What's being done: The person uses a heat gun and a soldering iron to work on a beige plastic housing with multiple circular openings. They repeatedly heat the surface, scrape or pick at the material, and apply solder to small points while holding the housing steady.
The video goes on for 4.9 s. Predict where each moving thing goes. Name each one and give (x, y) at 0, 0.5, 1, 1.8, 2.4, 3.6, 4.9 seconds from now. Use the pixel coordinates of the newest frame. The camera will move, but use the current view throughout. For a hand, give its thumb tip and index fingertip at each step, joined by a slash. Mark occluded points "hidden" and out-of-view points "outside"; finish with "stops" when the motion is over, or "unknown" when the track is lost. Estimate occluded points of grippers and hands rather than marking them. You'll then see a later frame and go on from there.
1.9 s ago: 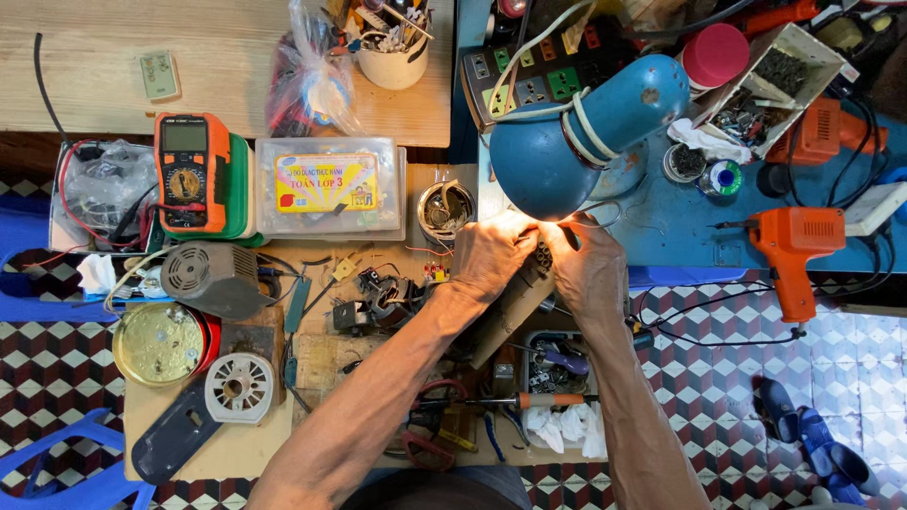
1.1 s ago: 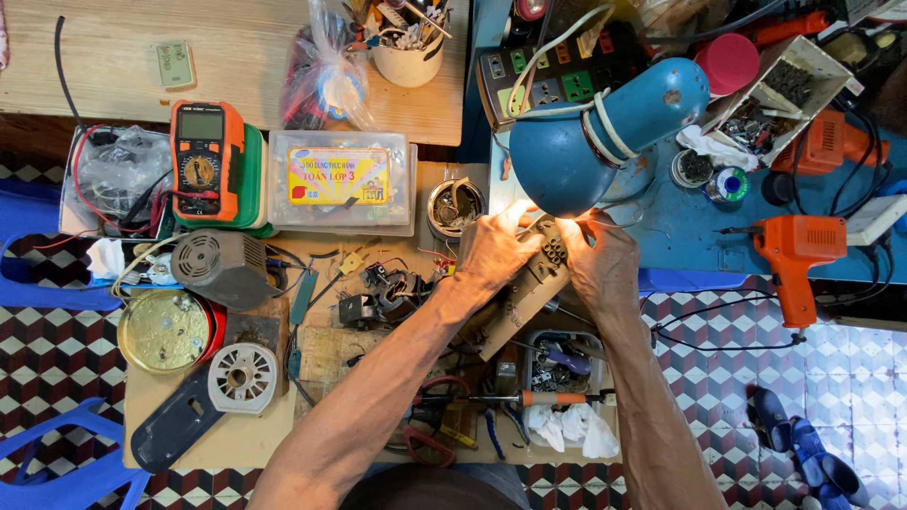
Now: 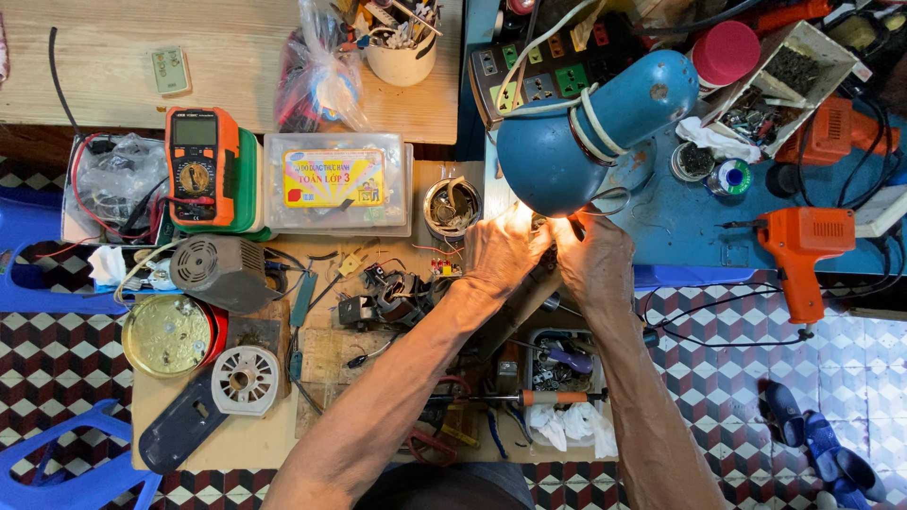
beige plastic housing: (522, 300) (523, 300) (521, 301) (517, 288) (521, 274) stops
looped metal wire: (609, 201) (611, 199) (609, 204) (609, 195) (715, 219) hidden (689, 218)
left hand: (550, 223)/(535, 210) (550, 223)/(535, 210) (543, 227)/(539, 218) (515, 238)/(503, 203) (461, 242)/(452, 225) (420, 378)/(418, 371) (433, 365)/(425, 359)
right hand: (554, 217)/(563, 212) (555, 215)/(564, 210) (555, 213)/(561, 210) (558, 210)/(563, 207) (668, 232)/(658, 246) (453, 461)/(457, 459) (466, 470)/(468, 473)

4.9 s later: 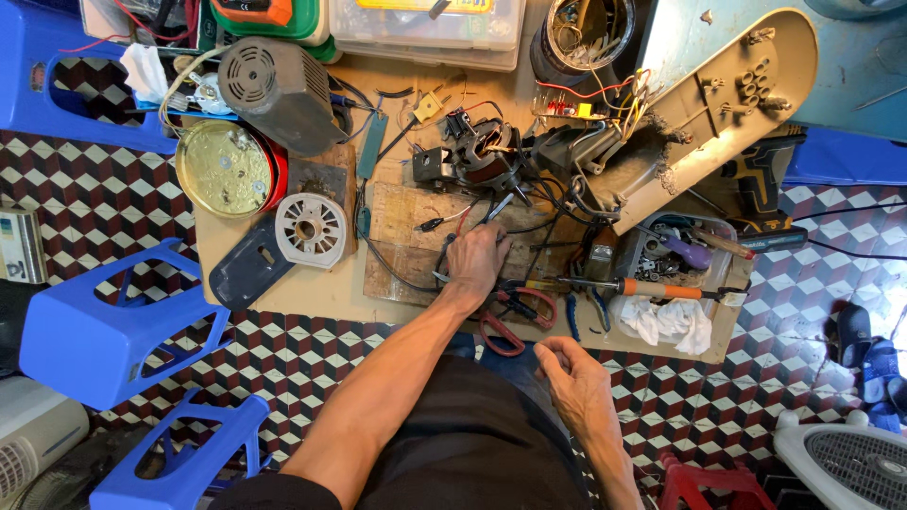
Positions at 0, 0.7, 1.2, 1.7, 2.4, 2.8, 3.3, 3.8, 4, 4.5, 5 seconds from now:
beige plastic housing: (701, 120) (701, 120) (701, 120) (701, 120) (700, 129) (689, 141) (692, 141) (684, 151) stops
metal tweezers: (497, 210) (501, 208) (635, 184) (698, 163) (686, 43) (690, 64) (702, 64) (721, 52) (722, 54) (727, 51) (736, 49)
left hand: (507, 240)/(498, 232) (488, 230)/(499, 230) (624, 207)/(634, 180) (709, 172)/(707, 158) (683, 70)/(684, 42) (688, 77)/(674, 81) (695, 79)/(681, 84) (735, 60)/(741, 17) (728, 63)/(730, 40) (729, 62)/(733, 41) (731, 63)/(739, 40)
right hand: (540, 349)/(539, 352) (603, 274)/(587, 270) (649, 213)/(637, 191) (745, 168)/(728, 161) (802, 56)/(811, 46) (785, 35)/(809, 9) (778, 47)/(801, 20) (779, 39)/(802, 27) (779, 33)/(808, 17) (779, 46)/(786, 34) (779, 46)/(786, 61)

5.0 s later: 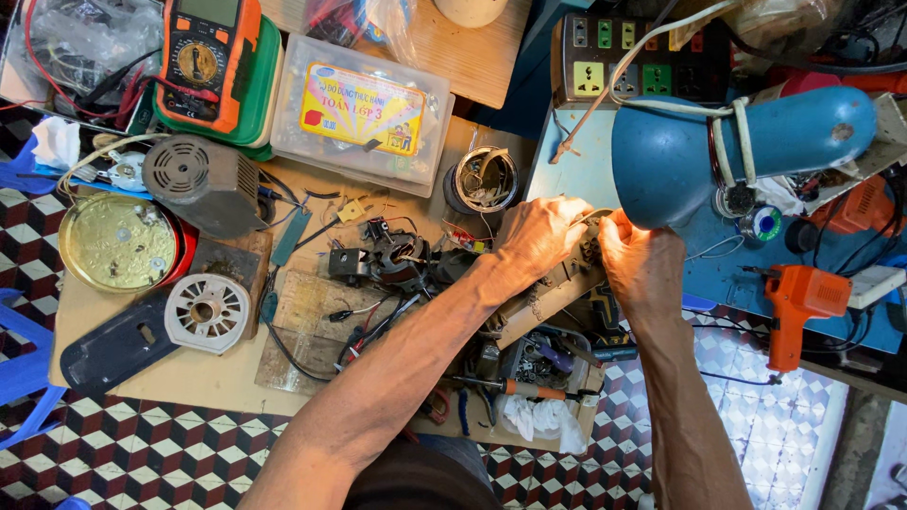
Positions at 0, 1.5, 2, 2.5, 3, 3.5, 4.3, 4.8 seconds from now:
right hand: (611, 224)/(615, 234) (606, 234)/(621, 213) (628, 227)/(634, 212) (616, 233)/(632, 213) (615, 232)/(623, 217) (617, 231)/(624, 225) (609, 221)/(616, 218) (616, 234)/(631, 221)

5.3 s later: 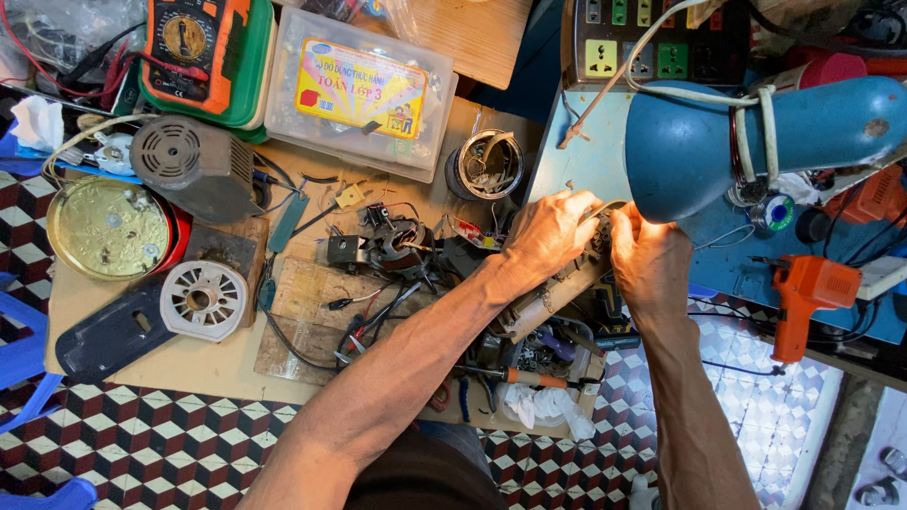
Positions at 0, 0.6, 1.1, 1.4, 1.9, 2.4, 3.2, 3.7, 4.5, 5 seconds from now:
metal tweezers: (594, 213) (593, 214) (592, 214) (590, 212) (592, 210) (593, 211) (591, 211) (557, 229) (563, 220) (569, 214)
left hand: (595, 221)/(595, 207) (598, 220)/(597, 206) (591, 223)/(591, 207) (588, 222)/(589, 205) (585, 219)/(590, 203) (589, 221)/(588, 206) (586, 220)/(589, 205) (561, 237)/(566, 220) (570, 227)/(574, 206) (577, 216)/(588, 197)
right hand: (621, 214)/(620, 223) (620, 221)/(630, 207) (612, 216)/(618, 219) (609, 214)/(619, 216) (616, 214)/(615, 229) (616, 222)/(628, 216) (616, 216)/(613, 223) (620, 258)/(616, 247) (591, 222)/(602, 218) (617, 221)/(626, 210)

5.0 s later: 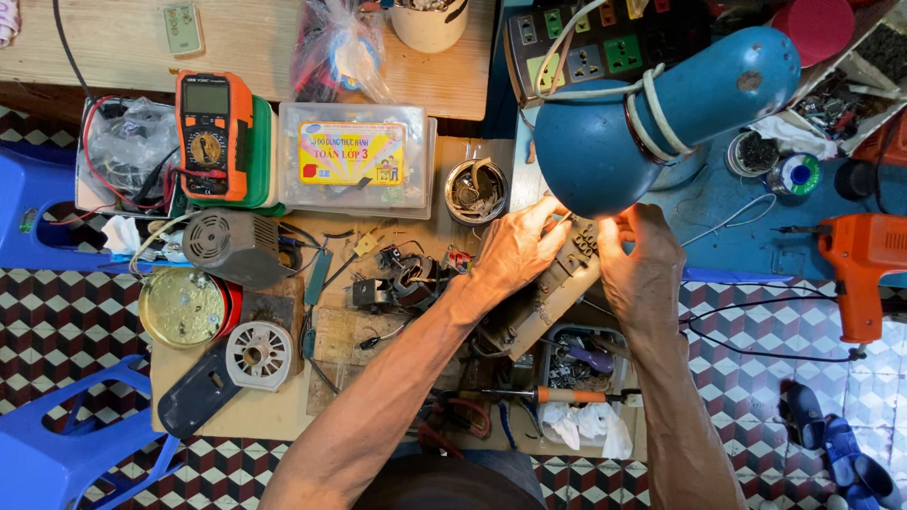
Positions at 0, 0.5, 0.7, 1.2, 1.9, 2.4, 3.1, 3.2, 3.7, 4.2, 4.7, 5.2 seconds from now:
beige plastic housing: (547, 290) (547, 293) (544, 291) (553, 284) (566, 278) stops
orange soldering gun: (867, 252) (867, 252) (867, 252) (867, 252) (867, 252) (867, 252) (867, 252) (863, 241) outside (710, 296) (691, 276) (689, 274)
metal tweezers: (558, 222) (564, 219) (566, 216) (549, 214) (391, 324) (443, 340) (513, 303) (521, 302) (529, 254) (547, 224) (558, 215) (557, 214)
left hand: (566, 223)/(573, 202) (570, 220)/(572, 209) (570, 218)/(573, 207) (558, 216)/(565, 199) (389, 298)/(412, 284) (445, 355)/(461, 330) (510, 316)/(520, 295) (526, 311)/(531, 295) (543, 256)/(549, 249) (540, 233)/(540, 237) (550, 225)/(549, 231) (546, 228)/(546, 229)
right hand: (604, 220)/(611, 207) (596, 220)/(604, 213) (596, 219)/(600, 203) (640, 222)/(640, 222) (671, 356)/(659, 372) (559, 365)/(552, 375) (834, 323)/(860, 323) (840, 276)/(898, 280) (842, 282)/(840, 287) (640, 310)/(650, 299) (626, 294)/(638, 284) (624, 287)/(632, 281)

